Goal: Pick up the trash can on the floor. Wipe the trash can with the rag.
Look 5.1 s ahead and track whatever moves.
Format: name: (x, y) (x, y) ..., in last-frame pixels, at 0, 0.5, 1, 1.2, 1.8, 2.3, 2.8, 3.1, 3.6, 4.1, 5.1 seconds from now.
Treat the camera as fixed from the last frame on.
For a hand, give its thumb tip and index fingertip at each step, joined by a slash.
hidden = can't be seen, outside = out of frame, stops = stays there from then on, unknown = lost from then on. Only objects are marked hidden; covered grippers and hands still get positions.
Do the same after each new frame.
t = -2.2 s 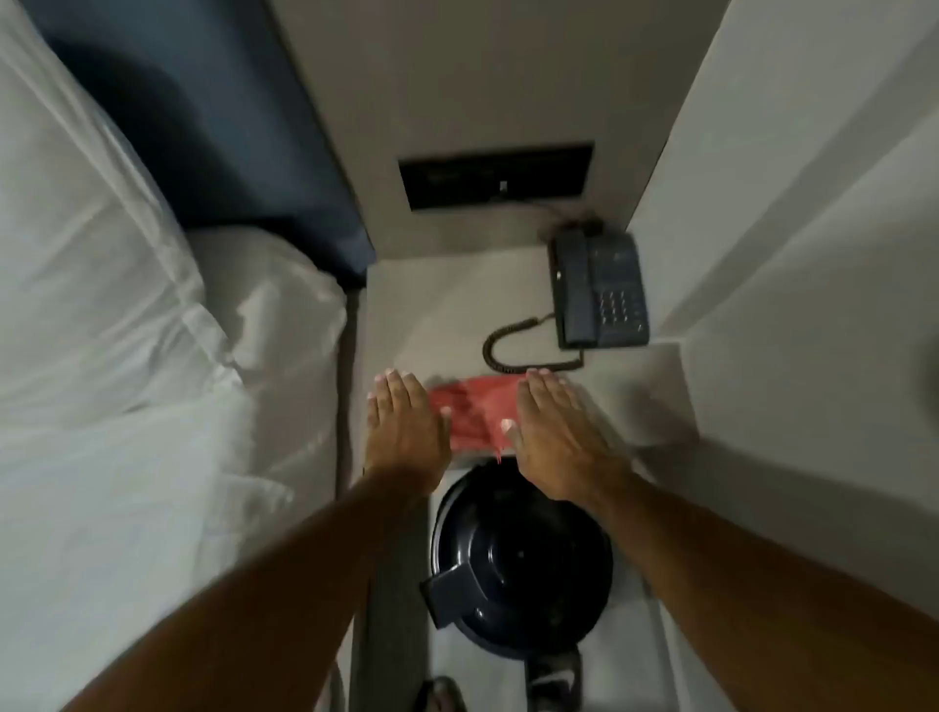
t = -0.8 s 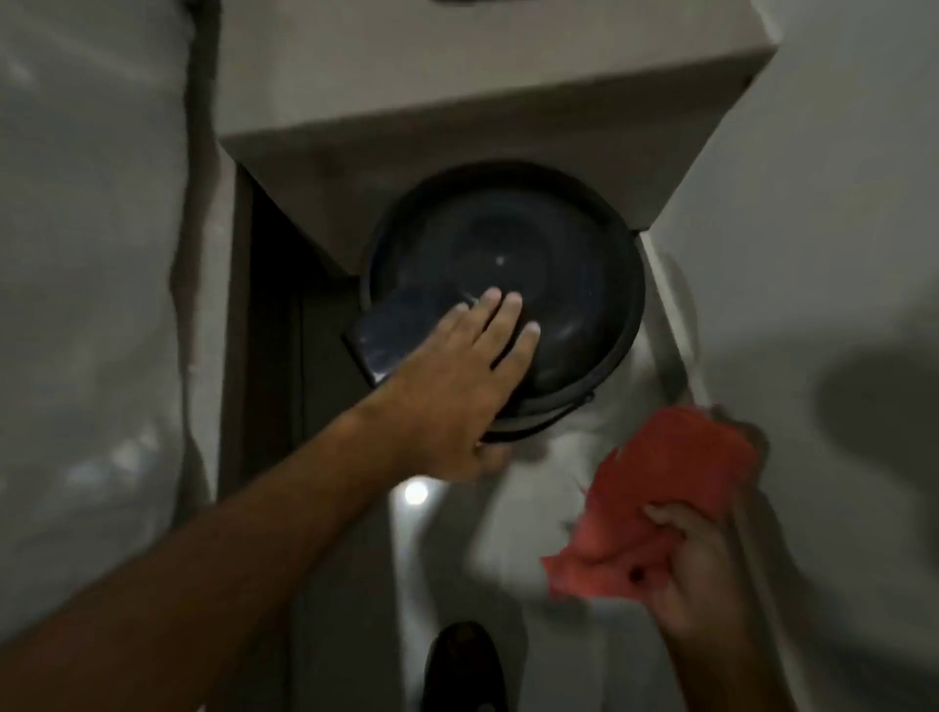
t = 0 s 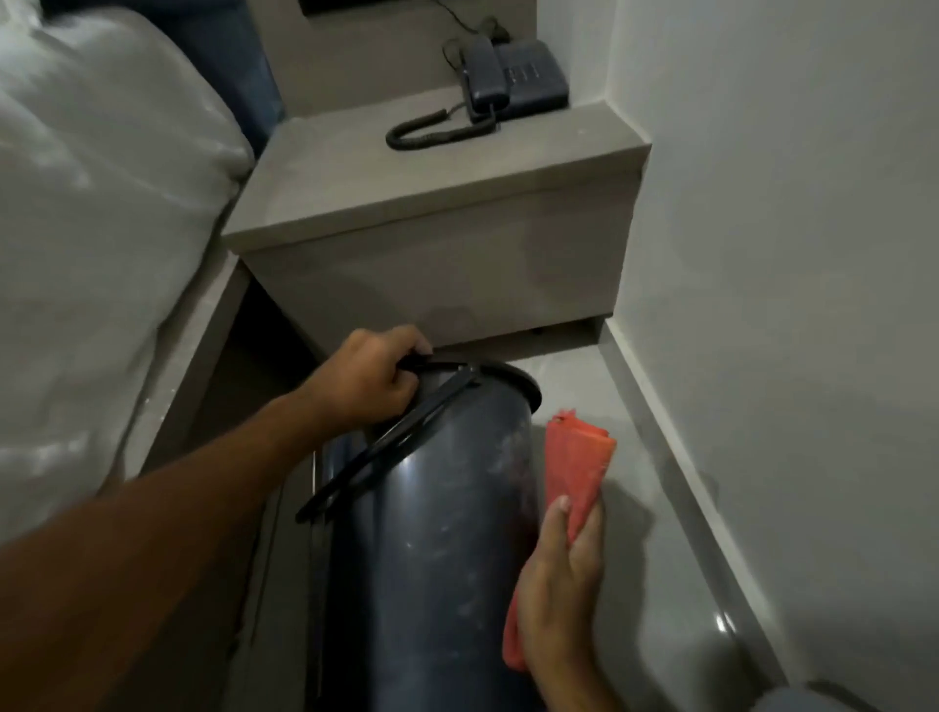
red rag: (569, 492) (565, 484) (483, 543) (469, 531) (507, 395) (440, 462) (452, 452) (508, 525) (519, 417) (454, 618) (622, 528)
black pedal trash can: (433, 543) (448, 451) (442, 456) (429, 438) (419, 474) (434, 470) (415, 471) (417, 468) (411, 470) (433, 454) (467, 428)
left hand: (400, 374)/(426, 358) (405, 309)/(418, 277) (423, 366)/(420, 311) (455, 364)/(423, 295) (418, 379)/(413, 315) (425, 378)/(426, 306) (414, 371)/(415, 306) (391, 373)/(390, 313) (358, 387)/(359, 336) (375, 394)/(374, 339) (446, 582)/(447, 406)
right hand: (562, 494)/(591, 467) (565, 480)/(578, 442) (459, 562)/(476, 514) (443, 554)/(449, 500) (462, 391)/(511, 345) (366, 489)/(339, 440) (421, 487)/(400, 430) (479, 561)/(495, 505) (491, 438)/(497, 416) (432, 646)/(405, 607) (625, 505)/(615, 484)

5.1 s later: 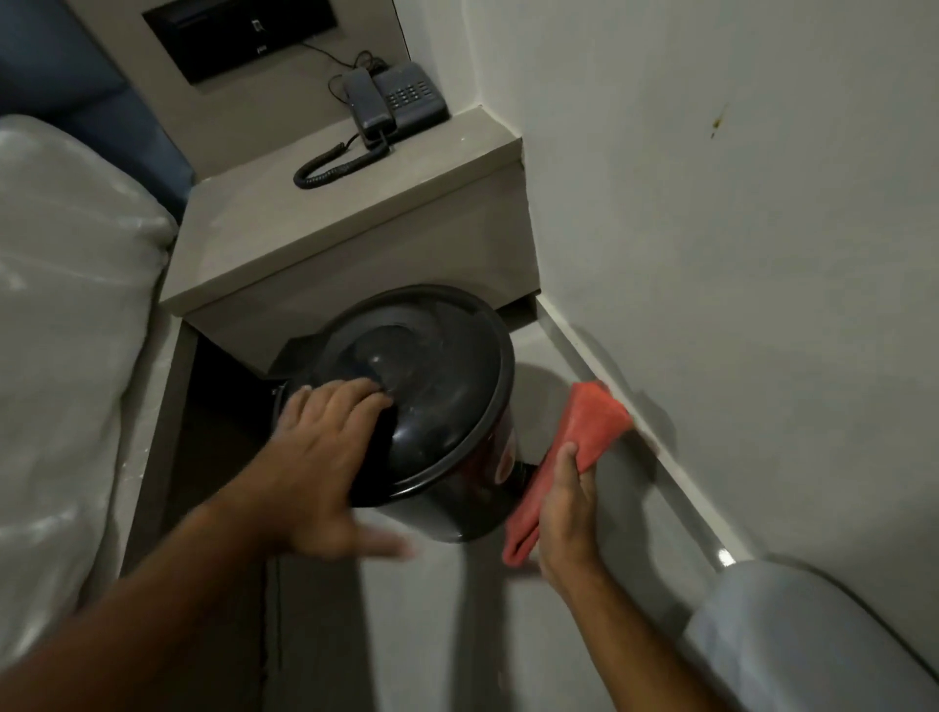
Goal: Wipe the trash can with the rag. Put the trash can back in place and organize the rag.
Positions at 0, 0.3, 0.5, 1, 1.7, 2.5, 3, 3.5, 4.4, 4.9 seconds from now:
red rag: (569, 462) (575, 458) (562, 465) (433, 558) (556, 429) (469, 410) (454, 451) (494, 414) (114, 113) outside
black pedal trash can: (411, 411) (412, 399) (401, 404) (405, 395) (412, 393) (391, 378) (388, 371) (384, 377) outside outside
left hand: (414, 536)/(389, 397) (449, 477)/(421, 363) (360, 505)/(372, 377) (428, 493)/(403, 364) (454, 482)/(429, 353) (398, 457)/(373, 354) (391, 450)/(373, 352) (388, 449)/(372, 349) outside/(96, 196) outside
right hand: (565, 443)/(558, 429) (580, 440)/(574, 434) (563, 445)/(557, 436) (489, 508)/(446, 504) (584, 401)/(555, 415) (436, 410)/(460, 414) (438, 439)/(431, 432) (490, 397)/(482, 394) (181, 48)/(164, 78) outside

